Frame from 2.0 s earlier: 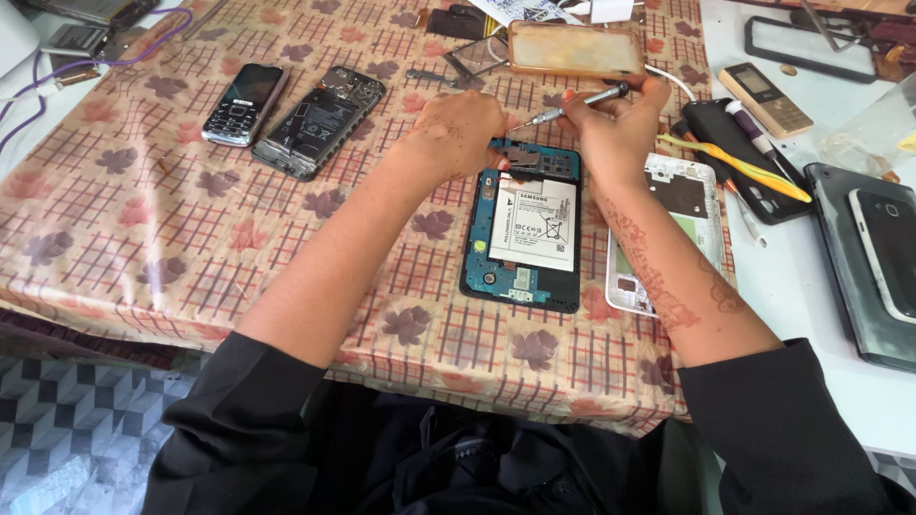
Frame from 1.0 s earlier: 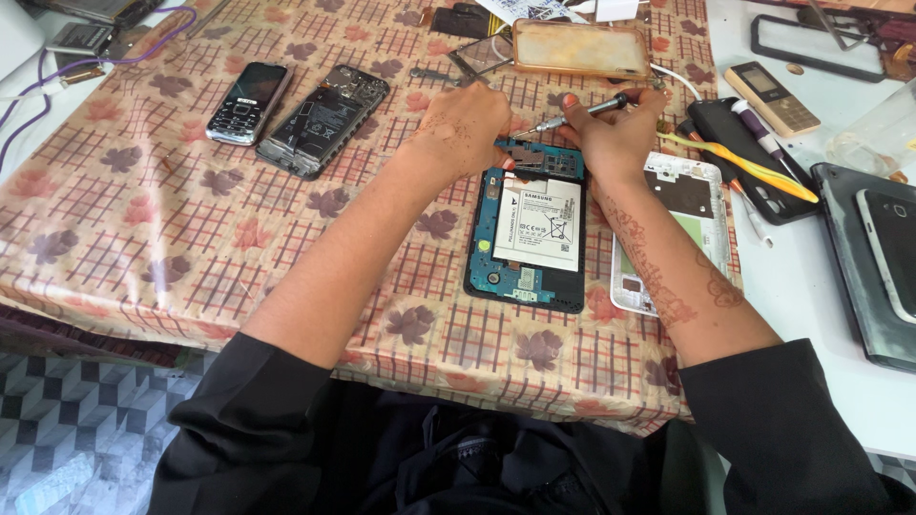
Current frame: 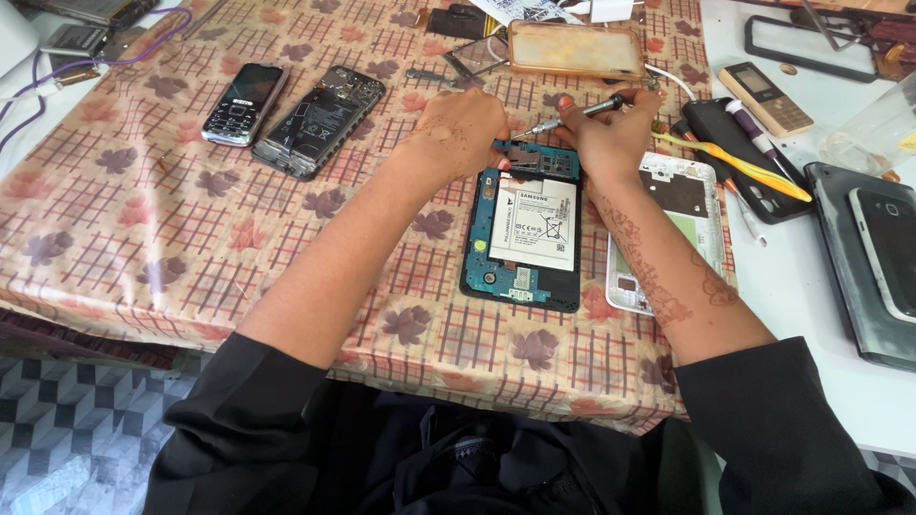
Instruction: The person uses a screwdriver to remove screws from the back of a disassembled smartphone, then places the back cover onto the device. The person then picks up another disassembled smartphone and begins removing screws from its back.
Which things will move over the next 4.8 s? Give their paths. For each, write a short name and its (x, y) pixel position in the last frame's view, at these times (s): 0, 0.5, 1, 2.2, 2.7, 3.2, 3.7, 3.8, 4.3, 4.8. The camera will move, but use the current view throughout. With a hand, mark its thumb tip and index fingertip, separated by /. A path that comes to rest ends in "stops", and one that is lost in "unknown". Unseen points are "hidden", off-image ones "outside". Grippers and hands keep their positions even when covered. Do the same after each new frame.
silver precision screwdriver: (574, 116) (564, 89) (551, 96) (544, 84) (530, 86) (547, 88) (537, 82) (535, 82) (562, 82) (671, 96)
left hand: (502, 170)/(497, 144) (503, 169)/(502, 142) (502, 170)/(500, 145) (501, 168)/(496, 147) (489, 152)/(489, 146) (480, 148)/(508, 142) (477, 146)/(510, 144) (476, 145)/(514, 142) (497, 137)/(509, 139) (484, 146)/(511, 150)
right hand: (566, 104)/(613, 91) (553, 83)/(607, 48) (535, 90)/(581, 46) (523, 92)/(569, 40) (527, 76)/(542, 46) (542, 84)/(576, 49) (538, 92)/(563, 33) (526, 96)/(561, 29) (538, 90)/(601, 32) (677, 99)/(698, 42)

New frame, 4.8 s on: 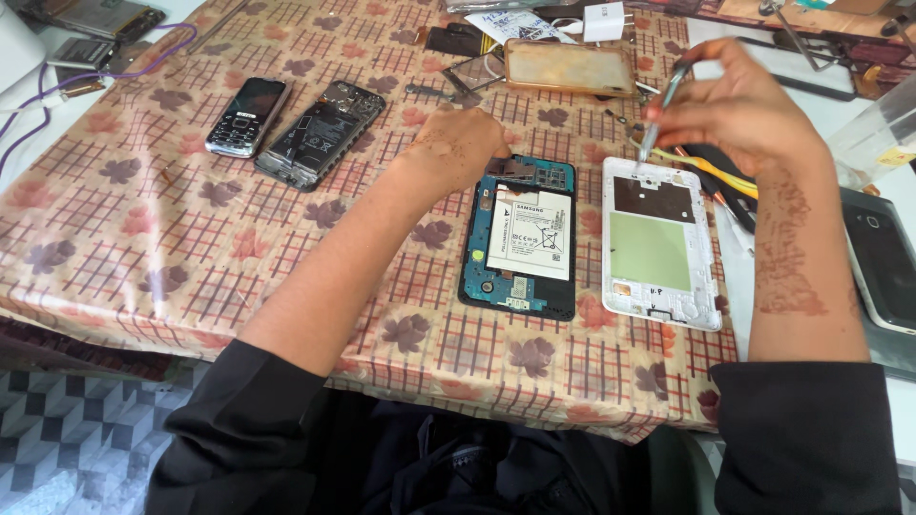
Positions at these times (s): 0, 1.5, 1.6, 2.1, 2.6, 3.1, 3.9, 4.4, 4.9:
silver precision screwdriver: (658, 112) (570, 187) (541, 210) (514, 231) (511, 228) (513, 228) (518, 232) (599, 145) (626, 80)
left hand: (478, 158)/(505, 162) (485, 164)/(508, 160) (483, 165)/(507, 163) (481, 161)/(491, 160) (481, 164)/(490, 159) (479, 162)/(490, 159) (492, 192)/(492, 151) (519, 303)/(485, 266) (514, 306)/(486, 270)
right hand: (664, 115)/(682, 61) (575, 191)/(560, 123) (552, 214)/(532, 148) (516, 233)/(499, 172) (513, 230)/(497, 170) (517, 232)/(498, 172) (520, 236)/(495, 171) (605, 156)/(600, 76) (634, 63)/(631, 22)

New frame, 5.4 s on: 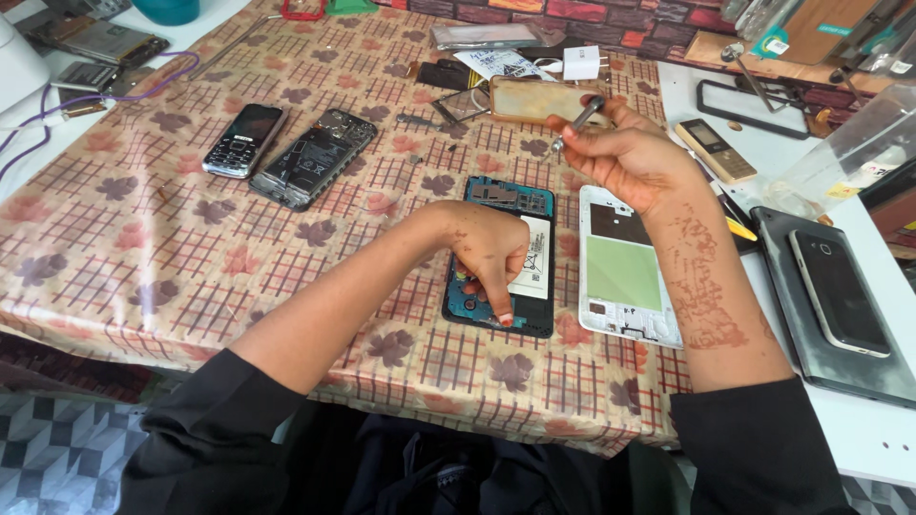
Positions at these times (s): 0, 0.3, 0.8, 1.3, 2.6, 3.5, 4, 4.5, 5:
silver precision screwdriver: (575, 126) (608, 116) (569, 133) (542, 193) (516, 269) (523, 276) (519, 284) (517, 270) (516, 269)
left hand: (501, 323)/(474, 290) (501, 326)/(475, 291) (501, 322)/(474, 289) (498, 322)/(478, 294) (493, 322)/(495, 297) (496, 322)/(489, 301) (491, 322)/(480, 300) (513, 229)/(502, 179) (517, 227)/(504, 188)
right hand: (579, 135)/(583, 102) (606, 100)/(603, 103) (557, 153)/(571, 90) (535, 231)/(562, 108) (510, 301)/(520, 211) (525, 299)/(537, 242) (514, 316)/(542, 250) (525, 297)/(544, 235) (517, 288)/(533, 219)

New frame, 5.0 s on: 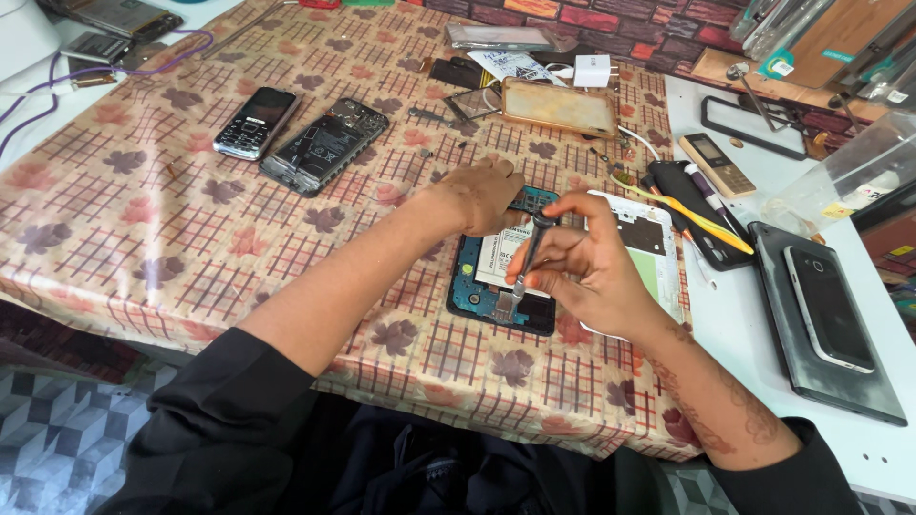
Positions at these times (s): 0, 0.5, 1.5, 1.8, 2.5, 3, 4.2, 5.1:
silver precision screwdriver: (527, 262) (524, 270) (530, 268) (534, 270) (535, 275) (599, 196) (579, 204) (577, 201)
left hand: (524, 224)/(514, 186) (524, 222)/(513, 184) (524, 222)/(513, 185) (523, 222)/(510, 188) (515, 222)/(495, 185) (485, 203)/(503, 166) (484, 207)/(502, 165) (485, 205)/(515, 168)
right hand: (526, 280)/(547, 215) (519, 291)/(544, 237) (521, 294)/(550, 235) (522, 304)/(561, 239) (529, 291)/(569, 245) (579, 200)/(639, 154) (569, 213)/(616, 160) (566, 215)/(613, 161)

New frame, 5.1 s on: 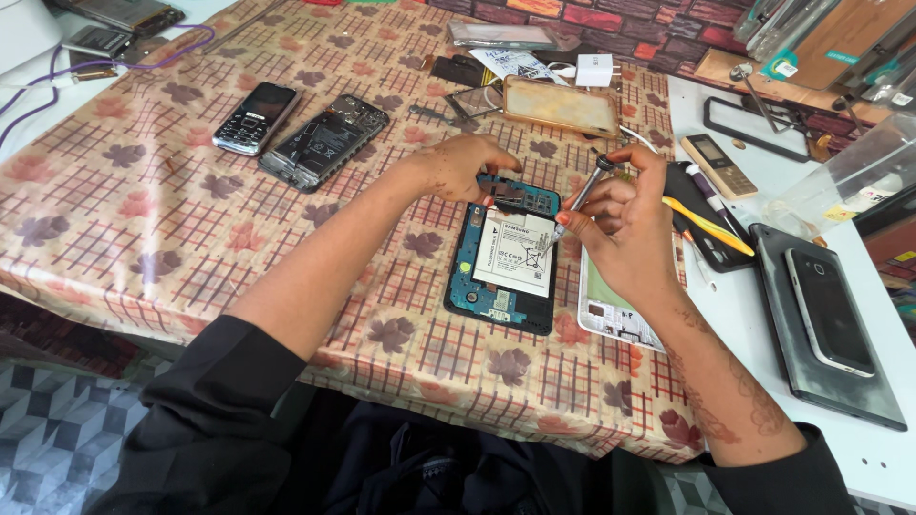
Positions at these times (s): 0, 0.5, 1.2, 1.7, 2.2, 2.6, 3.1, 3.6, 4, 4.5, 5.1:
silver precision screwdriver: (577, 202) (578, 204) (579, 197) (571, 186) (560, 191) (625, 158) (708, 222) (704, 146) (643, 70) (544, 113) (538, 124)
left hand: (485, 205)/(515, 168) (491, 202)/(514, 145) (513, 205)/(505, 160) (484, 201)/(496, 184) (490, 200)/(498, 173) (493, 200)/(499, 173) (489, 201)/(494, 170) (492, 201)/(497, 174) (485, 196)/(496, 173) (494, 201)/(495, 174) (496, 201)/(493, 175)
right hand: (565, 216)/(613, 162) (565, 214)/(613, 162) (566, 205)/(620, 158) (549, 216)/(604, 146) (540, 219)/(593, 151) (590, 187)/(675, 103) (689, 257)/(699, 221) (702, 166)/(756, 109) (614, 87)/(693, 13) (526, 129)/(571, 66) (525, 138)/(568, 84)

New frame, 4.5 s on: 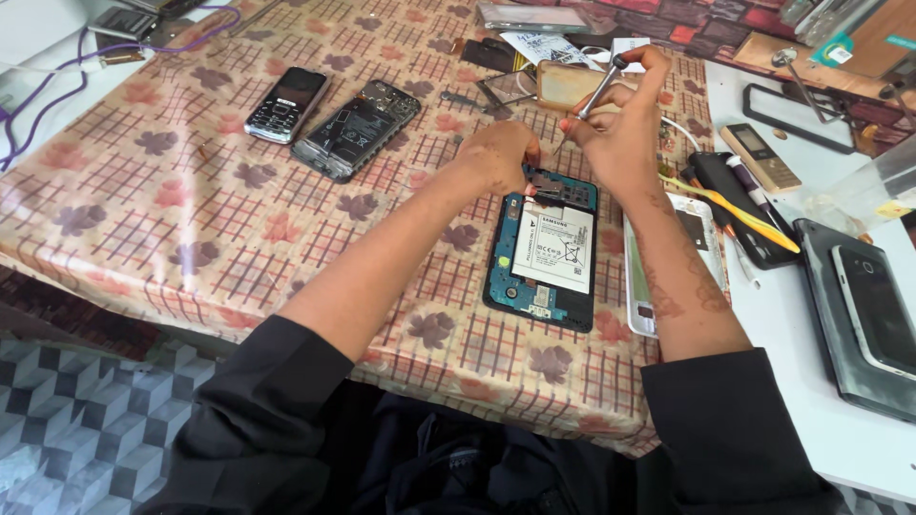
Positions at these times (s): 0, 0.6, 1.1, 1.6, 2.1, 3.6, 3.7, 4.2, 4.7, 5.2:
silver precision screwdriver: (590, 103) (583, 115) (579, 114) (581, 111) (566, 113) (587, 110) (566, 135) (564, 238) (562, 252) (561, 262)
left hand: (529, 194)/(531, 166) (530, 194)/(527, 166) (531, 195)/(529, 163) (529, 170)/(530, 162) (489, 173)/(484, 155) (483, 174)/(482, 168) (475, 179)/(464, 167) (518, 207)/(505, 148) (519, 258)/(538, 191) (516, 257)/(538, 192)
right hand: (568, 119)/(623, 53) (567, 129)/(618, 73) (564, 130)/(610, 71) (562, 122)/(619, 66) (555, 131)/(594, 75) (572, 118)/(627, 40) (559, 155)/(589, 63) (556, 261)/(581, 173) (560, 275)/(582, 190) (558, 294)/(578, 226)

